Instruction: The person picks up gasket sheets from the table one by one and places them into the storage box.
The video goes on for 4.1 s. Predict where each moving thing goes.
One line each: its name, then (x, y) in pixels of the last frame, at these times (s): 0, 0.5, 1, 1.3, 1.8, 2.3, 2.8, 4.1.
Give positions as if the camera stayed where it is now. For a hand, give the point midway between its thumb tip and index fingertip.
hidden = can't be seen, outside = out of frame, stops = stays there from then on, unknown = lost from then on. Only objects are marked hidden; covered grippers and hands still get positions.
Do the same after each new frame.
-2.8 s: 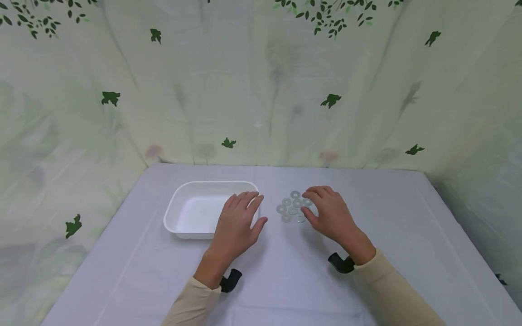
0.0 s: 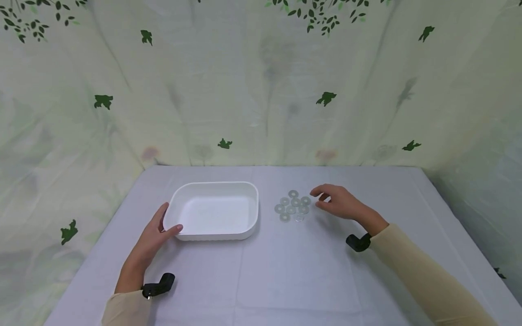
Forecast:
flat metal washer: (306, 201) (306, 201) (306, 201) (306, 201) (306, 200) (308, 199) (308, 198) (265, 177)
right hand: (307, 199) (301, 198) (299, 199) (299, 201) (299, 201) (300, 200) (298, 200) (254, 180)

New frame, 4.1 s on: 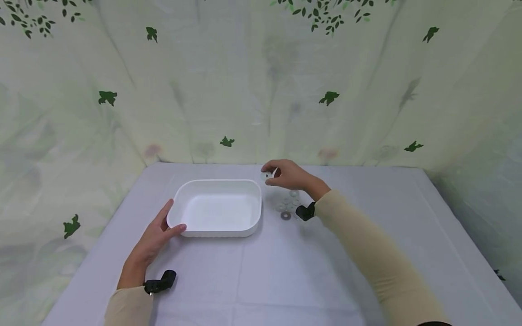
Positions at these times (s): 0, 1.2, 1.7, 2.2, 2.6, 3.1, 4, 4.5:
flat metal washer: (267, 176) (227, 192) (222, 194) (225, 215) stops
right hand: (256, 178) (217, 194) (213, 195) (232, 185) (272, 180) (286, 186) (290, 195) (294, 192)

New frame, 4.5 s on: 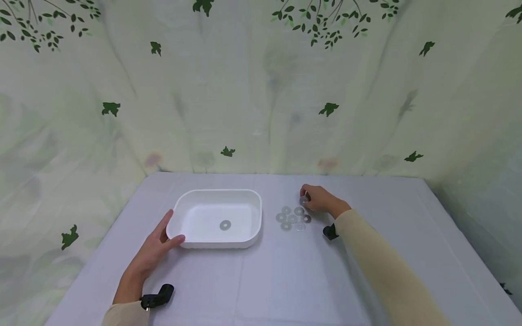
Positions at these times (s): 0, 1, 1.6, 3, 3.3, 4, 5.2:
flat metal washer: (303, 199) (301, 194) (269, 186) (232, 202) (232, 202) (232, 203) (233, 217)
right hand: (295, 201) (291, 196) (259, 188) (221, 205) (221, 205) (222, 202) (296, 208)

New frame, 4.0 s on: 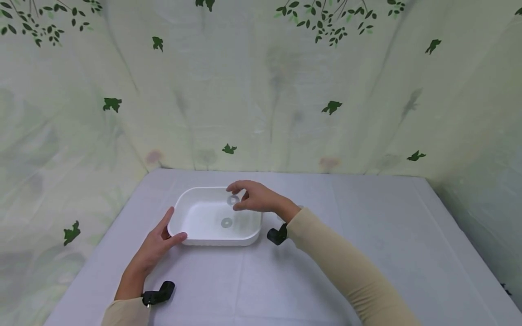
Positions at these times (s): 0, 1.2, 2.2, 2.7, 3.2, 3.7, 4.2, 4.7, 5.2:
flat metal washer: (233, 200) (234, 215) stops
flat metal washer: (307, 217) (307, 217) (306, 216) (306, 217) (305, 197) (289, 189) (268, 197) (253, 203) (236, 215)
right hand: (223, 199) (297, 206) (301, 217) (300, 218) (296, 198) (280, 191) (260, 199) (245, 205) (229, 217)

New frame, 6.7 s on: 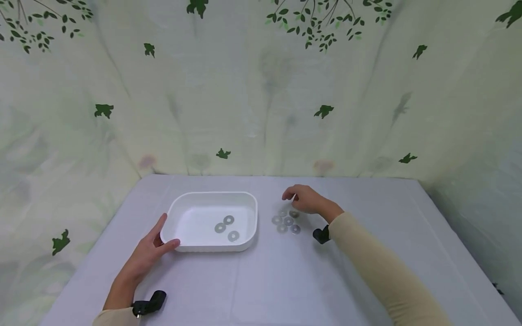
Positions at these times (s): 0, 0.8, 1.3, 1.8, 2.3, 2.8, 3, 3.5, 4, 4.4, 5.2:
flat metal washer: (294, 214) (294, 213) (295, 212) (293, 211) (289, 193) (274, 189) (264, 194) (247, 198) (240, 206) (239, 208) (242, 227)
right hand: (281, 201) (287, 214) (286, 213) (285, 212) (278, 197) (262, 192) (253, 196) (237, 200) (231, 207) (230, 210) (272, 197)

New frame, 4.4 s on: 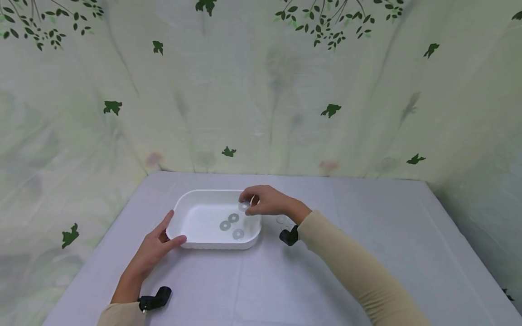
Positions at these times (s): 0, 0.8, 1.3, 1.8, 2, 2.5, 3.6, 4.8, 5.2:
flat metal washer: (244, 206) (246, 226) stops
flat metal washer: (287, 212) (287, 212) (287, 212) (287, 212) (287, 212) (288, 209) (288, 207) (248, 191) hidden
right hand: (235, 208) (277, 196) (282, 202) (280, 208) (280, 208) (279, 211) (279, 207) (238, 193) (235, 195)

